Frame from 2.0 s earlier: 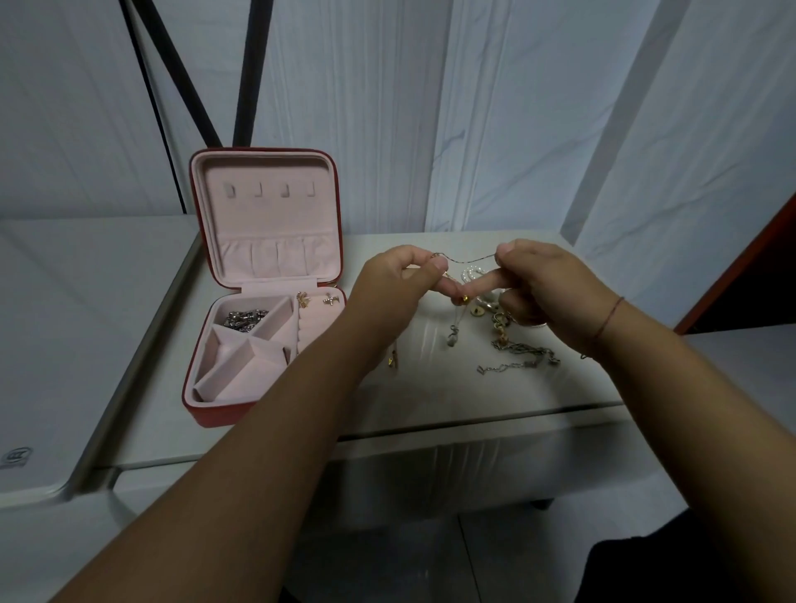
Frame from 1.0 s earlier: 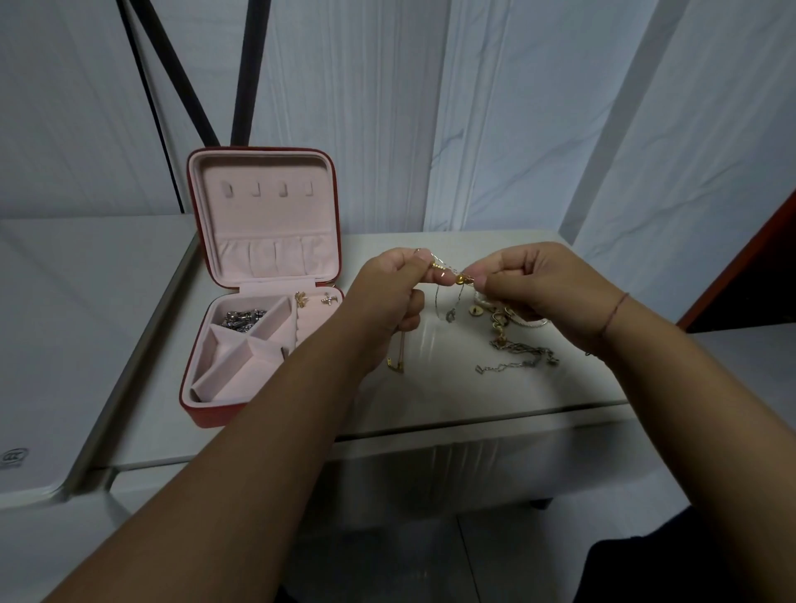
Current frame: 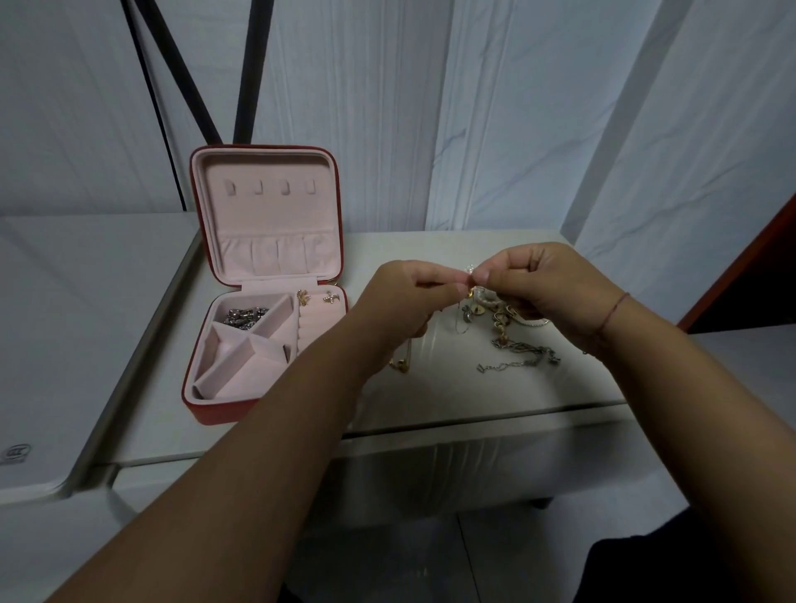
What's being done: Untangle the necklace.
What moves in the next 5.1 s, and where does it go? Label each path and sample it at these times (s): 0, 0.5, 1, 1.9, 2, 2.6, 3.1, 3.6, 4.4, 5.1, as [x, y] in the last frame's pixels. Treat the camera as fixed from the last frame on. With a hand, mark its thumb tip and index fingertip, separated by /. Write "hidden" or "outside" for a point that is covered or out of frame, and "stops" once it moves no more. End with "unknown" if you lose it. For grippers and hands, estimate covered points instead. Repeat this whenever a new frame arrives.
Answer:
tangled thin necklace chains with gold bead and silver pendant: [466, 292] [449, 284] [452, 277] [460, 282] [457, 285] [450, 285] [452, 288] [455, 281] [468, 275] [470, 265]
left hand: [460, 287]/[469, 280] [441, 252]/[450, 278] [441, 260]/[449, 280] [441, 268]/[451, 289] [441, 270]/[448, 291] [444, 256]/[456, 278] [441, 257]/[452, 276] [440, 259]/[446, 278] [440, 266]/[448, 282] [440, 285]/[454, 286]
right hand: [473, 274]/[472, 283] [472, 287]/[472, 291] [489, 265]/[489, 273] [490, 265]/[484, 268] [489, 264]/[483, 269] [460, 292]/[458, 282] [462, 290]/[461, 298] [478, 302]/[474, 292] [533, 222]/[515, 230] [522, 201]/[502, 215]

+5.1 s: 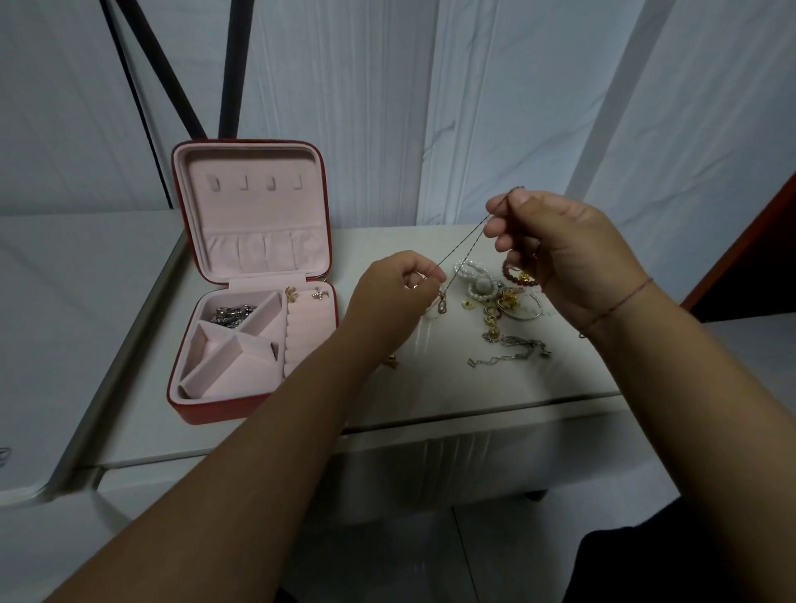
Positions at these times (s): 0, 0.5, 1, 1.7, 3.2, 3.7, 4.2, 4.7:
tangled thin necklace chains with gold bead and silver pendant: [458, 259] [452, 257] [454, 260] [464, 274] [470, 268] [451, 267] [447, 279] [441, 277]
left hand: [429, 279]/[443, 280] [427, 263]/[428, 281] [435, 261]/[439, 281] [447, 260]/[455, 286] [446, 276]/[459, 290] [444, 239]/[460, 280] [444, 239]/[455, 286] [438, 241]/[451, 287]
right hand: [508, 193]/[488, 207] [502, 191]/[481, 208] [498, 190]/[476, 210] [500, 186]/[481, 204] [543, 185]/[520, 187] [492, 250]/[477, 253] [451, 274]/[462, 277] [426, 299]/[444, 295]

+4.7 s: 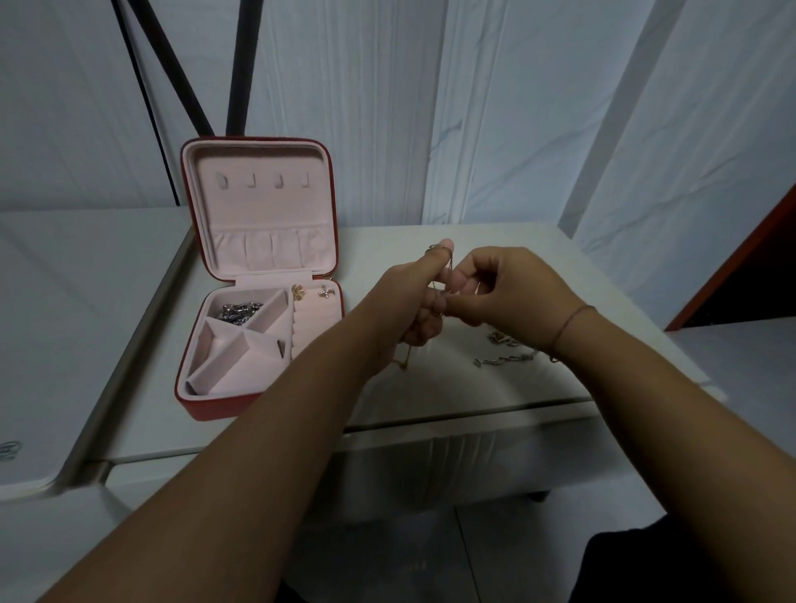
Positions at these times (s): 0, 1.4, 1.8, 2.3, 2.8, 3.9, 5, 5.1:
left hand: [445, 241]/[458, 287] [403, 233]/[454, 282] [404, 250]/[428, 271] [419, 264]/[432, 279] [429, 268]/[432, 276] [444, 284]/[451, 309] [452, 307]/[445, 312] [454, 306]/[443, 310]
right hand: [433, 298]/[451, 295] [482, 287]/[475, 287] [500, 252]/[499, 252] [536, 221]/[557, 222] [534, 225]/[551, 223] [538, 216]/[555, 215] [541, 212]/[559, 210] [542, 211]/[558, 208]

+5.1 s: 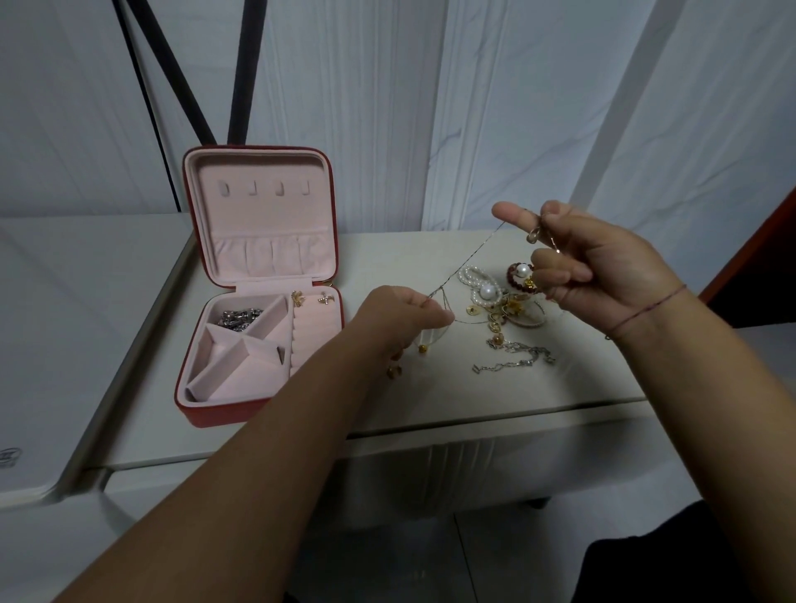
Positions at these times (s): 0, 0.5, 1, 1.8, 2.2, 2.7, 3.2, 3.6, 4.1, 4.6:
tangled thin necklace chains with gold bead and silver pendant: [453, 288] [454, 291] [464, 282] [455, 264] [458, 259] [457, 284] [455, 290] [451, 290] [456, 312] [453, 315]
left hand: [453, 312]/[442, 317] [451, 303]/[442, 315] [459, 286]/[457, 293] [449, 270]/[452, 275] [451, 269]/[453, 267] [449, 261]/[461, 270] [454, 270]/[457, 283] [446, 265]/[453, 276] [441, 273]/[469, 251] [463, 285]/[470, 273]
right hand: [539, 220]/[555, 217] [540, 220]/[559, 218] [537, 223]/[552, 219] [534, 225]/[550, 220] [529, 228]/[541, 226] [489, 260]/[487, 253] [459, 287]/[449, 285] [466, 280]/[481, 284] [488, 268]/[498, 272] [495, 256]/[488, 252]

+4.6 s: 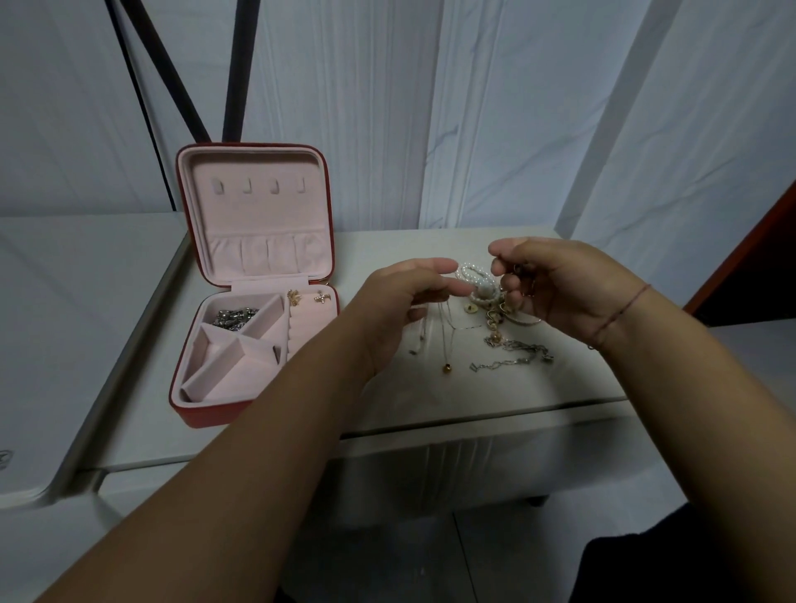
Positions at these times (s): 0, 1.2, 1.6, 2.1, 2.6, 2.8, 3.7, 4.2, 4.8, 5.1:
tangled thin necklace chains with gold bead and silver pendant: [450, 313] [432, 313] [432, 304] [444, 303] [444, 315] [440, 313] [457, 309] [473, 317] [471, 291] [478, 282]
left hand: [459, 283]/[467, 271] [432, 293]/[461, 271] [432, 283]/[448, 263] [431, 287]/[438, 266] [426, 294]/[436, 292] [412, 280]/[424, 283] [411, 286]/[411, 299] [405, 285]/[413, 294] [421, 324]/[432, 330] [453, 349]/[459, 311]
right hand: [492, 253]/[485, 250] [439, 311]/[433, 319] [460, 277]/[446, 270] [462, 294]/[447, 270] [470, 312]/[441, 246] [481, 306]/[452, 250] [558, 196]/[553, 226] [598, 169]/[548, 212] [579, 145]/[511, 179] [572, 132]/[494, 161]

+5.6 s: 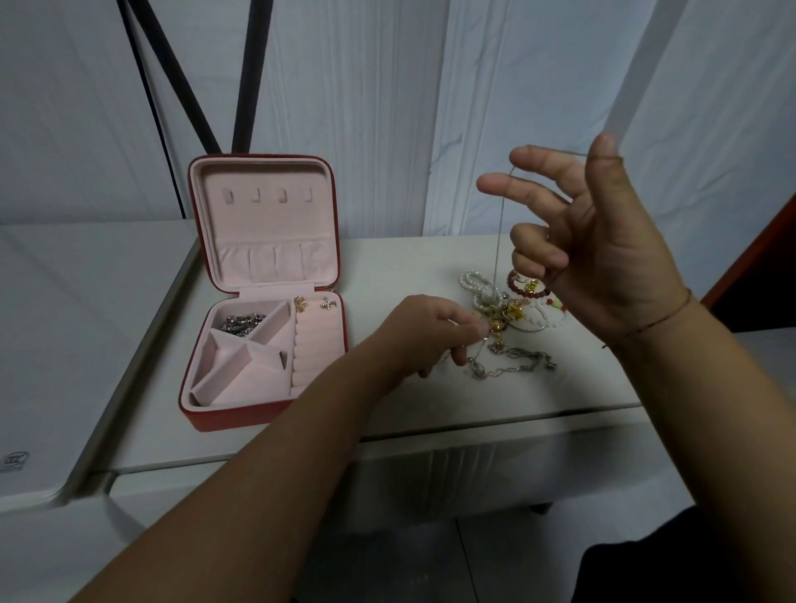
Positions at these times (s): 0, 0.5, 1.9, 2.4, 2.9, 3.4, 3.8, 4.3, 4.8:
tangled thin necklace chains with gold bead and silver pendant: [494, 293] [491, 287] [456, 316] [457, 316] [455, 311] [445, 308] [442, 308] [437, 305] [434, 325]
left hand: [482, 325]/[482, 332] [484, 334]/[483, 345] [447, 271]/[460, 288] [451, 282]/[457, 296] [435, 275]/[443, 290] [422, 261]/[429, 270] [413, 259]/[425, 269] [413, 259]/[419, 269] [427, 297]/[424, 317]
right hand: [588, 137]/[502, 161] [609, 119]/[511, 150] [451, 300]/[453, 292] [456, 298]/[455, 306] [464, 282]/[460, 286] [488, 271]/[479, 277] [532, 245]/[519, 248] [562, 236]/[570, 237] [525, 234]/[523, 239]

